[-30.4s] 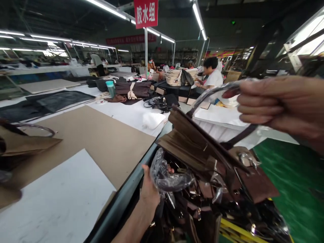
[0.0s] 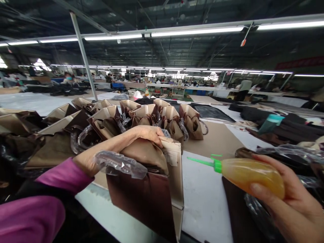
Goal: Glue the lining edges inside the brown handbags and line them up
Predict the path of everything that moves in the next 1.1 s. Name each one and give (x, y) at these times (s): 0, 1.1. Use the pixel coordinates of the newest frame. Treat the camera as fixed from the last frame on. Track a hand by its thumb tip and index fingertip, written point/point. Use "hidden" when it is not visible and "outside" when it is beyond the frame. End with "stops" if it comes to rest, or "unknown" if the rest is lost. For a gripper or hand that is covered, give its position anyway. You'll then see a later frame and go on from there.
glue bottle with green nozzle: (248, 175) (231, 165)
right hand: (247, 181)/(254, 158) (228, 170)/(233, 152)

